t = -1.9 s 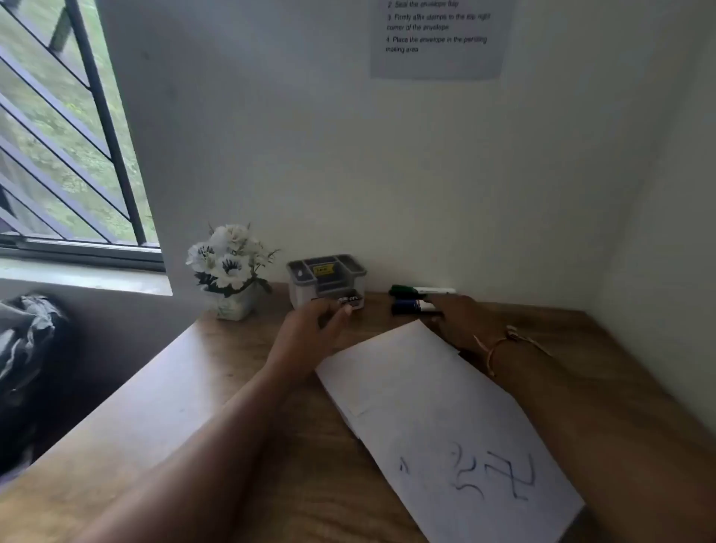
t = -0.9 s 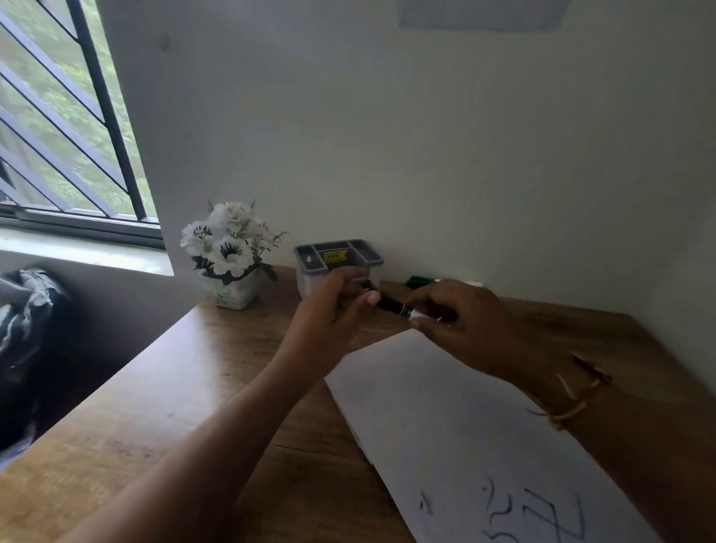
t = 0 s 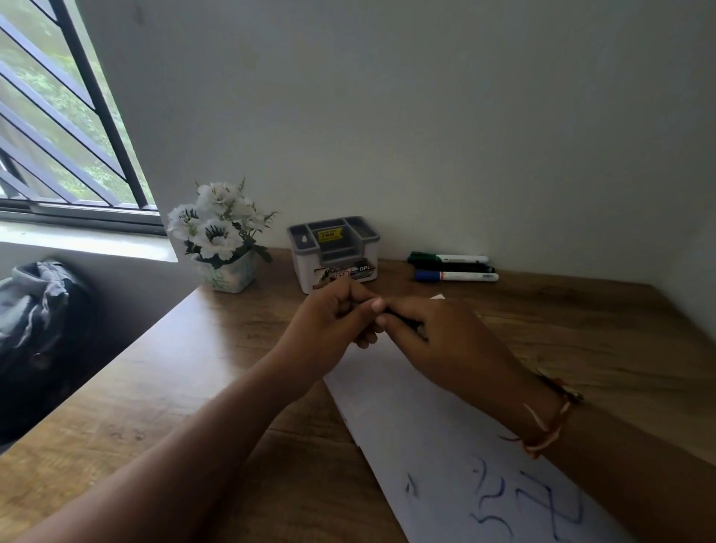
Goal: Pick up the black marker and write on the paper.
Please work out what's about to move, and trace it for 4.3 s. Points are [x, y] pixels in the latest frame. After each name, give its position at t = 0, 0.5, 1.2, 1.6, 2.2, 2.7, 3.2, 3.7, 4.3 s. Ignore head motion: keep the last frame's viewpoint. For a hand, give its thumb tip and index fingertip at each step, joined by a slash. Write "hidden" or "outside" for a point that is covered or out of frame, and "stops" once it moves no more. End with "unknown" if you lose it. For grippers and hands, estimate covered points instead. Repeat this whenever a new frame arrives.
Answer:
white marker with black tip: [409, 322] [402, 322] [415, 335] [387, 397] [389, 332] [370, 345] [370, 348] [377, 346] [379, 345]
black marker cap: [357, 294] [338, 282] [312, 330] [309, 337] stops
left hand: [380, 303]/[379, 308] [329, 273]/[336, 273] [339, 351]/[337, 349] [330, 363]/[334, 359] [321, 366]/[332, 357] stops
right hand: [380, 312]/[366, 308] [407, 309]/[390, 289] [371, 344]/[361, 334] [354, 390]/[348, 366] [344, 339]/[346, 344] [333, 355]/[344, 360] [333, 358]/[347, 363] [343, 353]/[350, 351] [347, 357]/[348, 351]

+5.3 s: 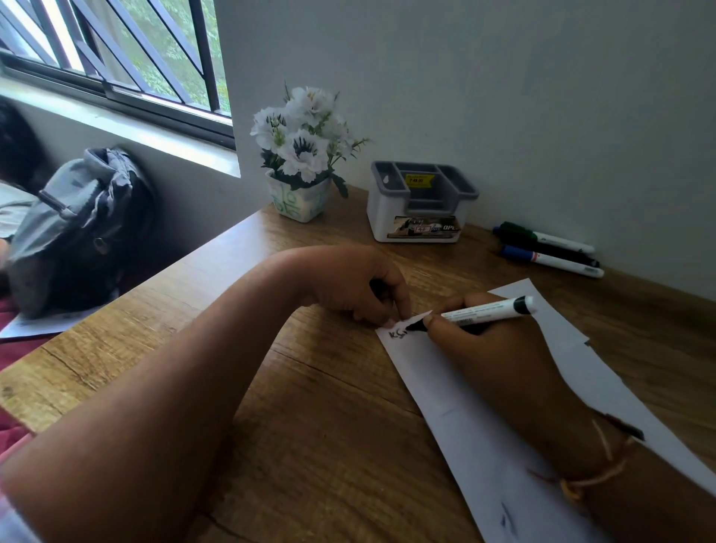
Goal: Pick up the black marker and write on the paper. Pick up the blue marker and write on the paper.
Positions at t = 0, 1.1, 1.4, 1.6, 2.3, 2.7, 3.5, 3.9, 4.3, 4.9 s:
white marker with black tip: [473, 315] [484, 313] [482, 312] [483, 310] [501, 302] [513, 288] [509, 282] [528, 276] [435, 174] [416, 164]
black marker cap: [379, 289] [381, 290] [380, 289] [380, 289] [379, 288] [404, 250] [440, 255] [450, 252] [396, 163] [412, 151]
left hand: [388, 323]/[405, 317] [388, 324]/[406, 318] [389, 323]/[407, 316] [389, 322]/[407, 316] [392, 319]/[408, 315] [402, 232]/[416, 235] [434, 237]/[447, 247] [439, 244]/[448, 236] [385, 158]/[381, 140] [426, 158]/[427, 145]
right hand: [425, 320]/[435, 321] [437, 315]/[443, 318] [436, 317]/[438, 315] [437, 315]/[439, 313] [452, 302]/[452, 302] [483, 272]/[468, 274] [484, 264]/[485, 259] [496, 255]/[487, 259] [525, 241]/[513, 227] [497, 259]/[495, 235]

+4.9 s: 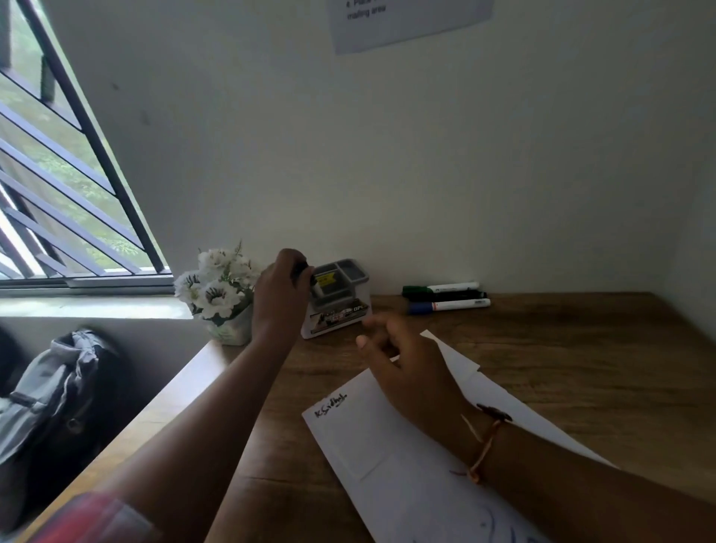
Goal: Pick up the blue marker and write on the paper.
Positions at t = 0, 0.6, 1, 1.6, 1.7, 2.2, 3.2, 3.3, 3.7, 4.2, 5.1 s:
black marker cap: [300, 268] [310, 280] stops
white marker with blue tip: [453, 305] [453, 305] [441, 305] [403, 341] [405, 348] [406, 352] [403, 356] [405, 378] [437, 393] [428, 380] [423, 379]
blue marker cap: [420, 308] [419, 308] [419, 308] [377, 336] [375, 340] [361, 349] [334, 366] [336, 367] [353, 372] stops
left hand: [308, 271]/[305, 262] [363, 331]/[363, 329] [362, 340]/[361, 337] [372, 326]/[370, 325] [377, 332]/[376, 334] [382, 338]/[371, 341] [359, 382]/[361, 384] [361, 386]/[363, 384] [376, 392]/[381, 384] [371, 392]/[384, 384] [369, 392]/[385, 384]
right hand: [362, 336]/[361, 316] [391, 317]/[391, 312] [440, 309]/[442, 297] [385, 344]/[378, 330] [384, 350]/[375, 335] [380, 348]/[375, 355] [367, 367]/[358, 371] [368, 378]/[360, 376] [385, 385]/[373, 382] [381, 393]/[385, 394] [379, 391]/[384, 392]

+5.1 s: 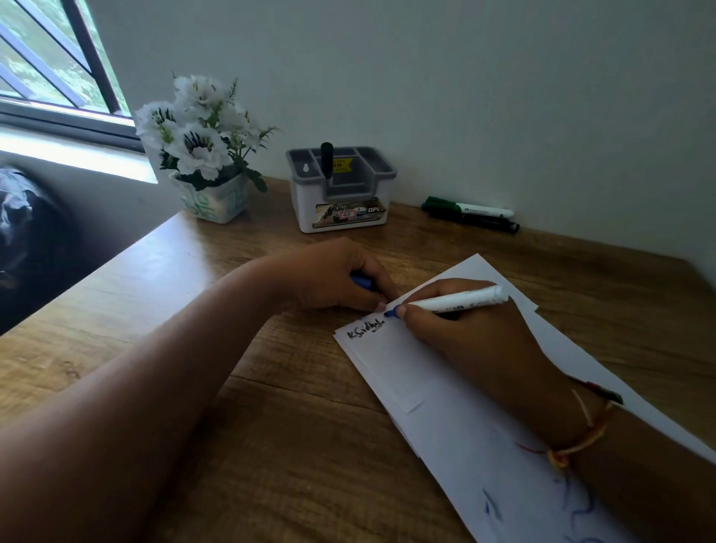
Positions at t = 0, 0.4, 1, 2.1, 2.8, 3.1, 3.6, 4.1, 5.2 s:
white marker with blue tip: [450, 302] [451, 308] [454, 302] [458, 300] [467, 296] [461, 297] [465, 299] [471, 293] [485, 285]
right hand: [400, 307]/[406, 309] [404, 319]/[393, 305] [400, 303]/[402, 300] [411, 310]/[416, 306] [418, 305]/[423, 300] [416, 304]/[420, 303] [419, 305]/[421, 303] [426, 300]/[429, 297] [435, 285]/[437, 288]

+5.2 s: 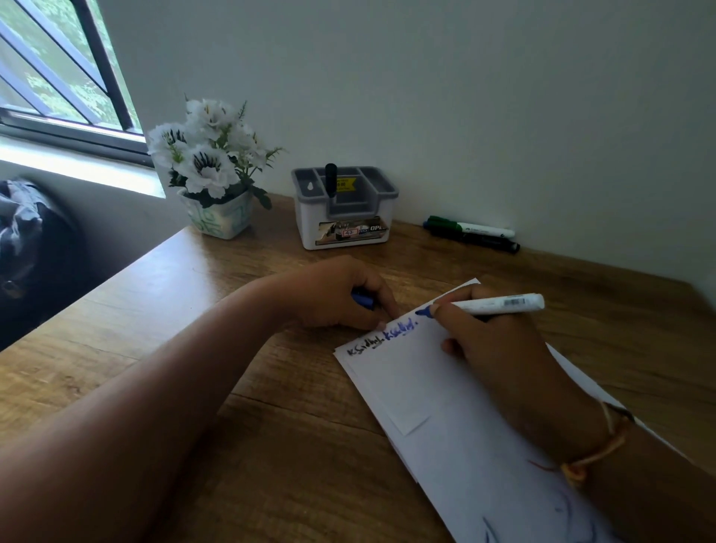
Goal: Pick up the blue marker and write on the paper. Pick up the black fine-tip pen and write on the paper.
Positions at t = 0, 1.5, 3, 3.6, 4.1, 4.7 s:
white marker with blue tip: [486, 306] [483, 282] [392, 164] [385, 183] stops
blue marker cap: [364, 299] [410, 277] [420, 158] [387, 174] stops
all-black pen: [478, 240] [478, 240] [478, 240] [478, 240] [468, 237] [459, 243]
black pen cap: hidden hidden [437, 227] [437, 227] [445, 233] [435, 241]
left hand: [384, 322]/[403, 312] [399, 289]/[418, 276] [380, 244]/[380, 229] [382, 249]/[383, 232] [387, 258]/[388, 243] [389, 261]/[390, 247]
right hand: [435, 304]/[437, 308] [451, 275]/[442, 276] [412, 159]/[415, 158] [446, 192]/[443, 178] [482, 251]/[483, 240] [467, 249]/[473, 236]

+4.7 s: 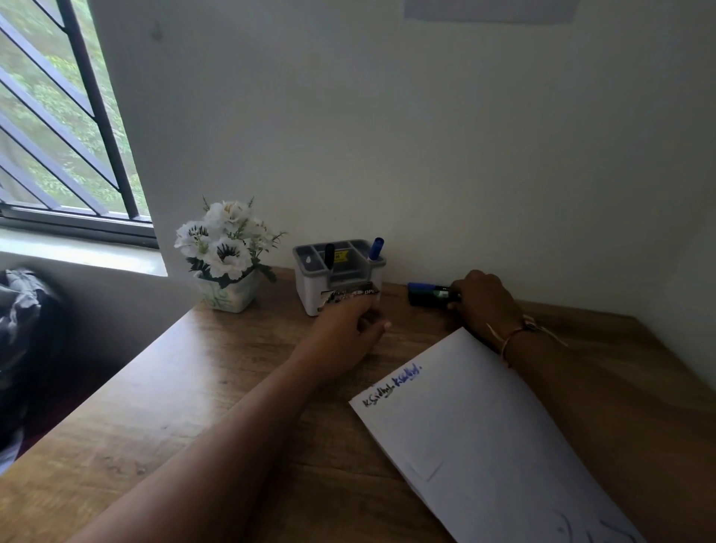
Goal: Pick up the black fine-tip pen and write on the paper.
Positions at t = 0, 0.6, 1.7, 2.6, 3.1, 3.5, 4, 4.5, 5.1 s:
all-black pen: [442, 300] [438, 309] [493, 332] [473, 345] [469, 347] [465, 350] [466, 348] [470, 344] [471, 344]
black pen cap: [421, 299] [402, 302] [418, 328] [386, 349] [390, 357] stops
left hand: [387, 322]/[385, 309] [403, 314]/[403, 291] [417, 331]/[427, 330] [407, 355]/[413, 357] [413, 369]/[415, 363] stops
right hand: [449, 304]/[452, 292] [440, 319]/[438, 305] [447, 316]/[431, 305] [442, 343]/[434, 349] [434, 346]/[430, 356] [433, 354]/[431, 364] [435, 352]/[432, 363] [439, 349]/[435, 358] [440, 353]/[439, 362]

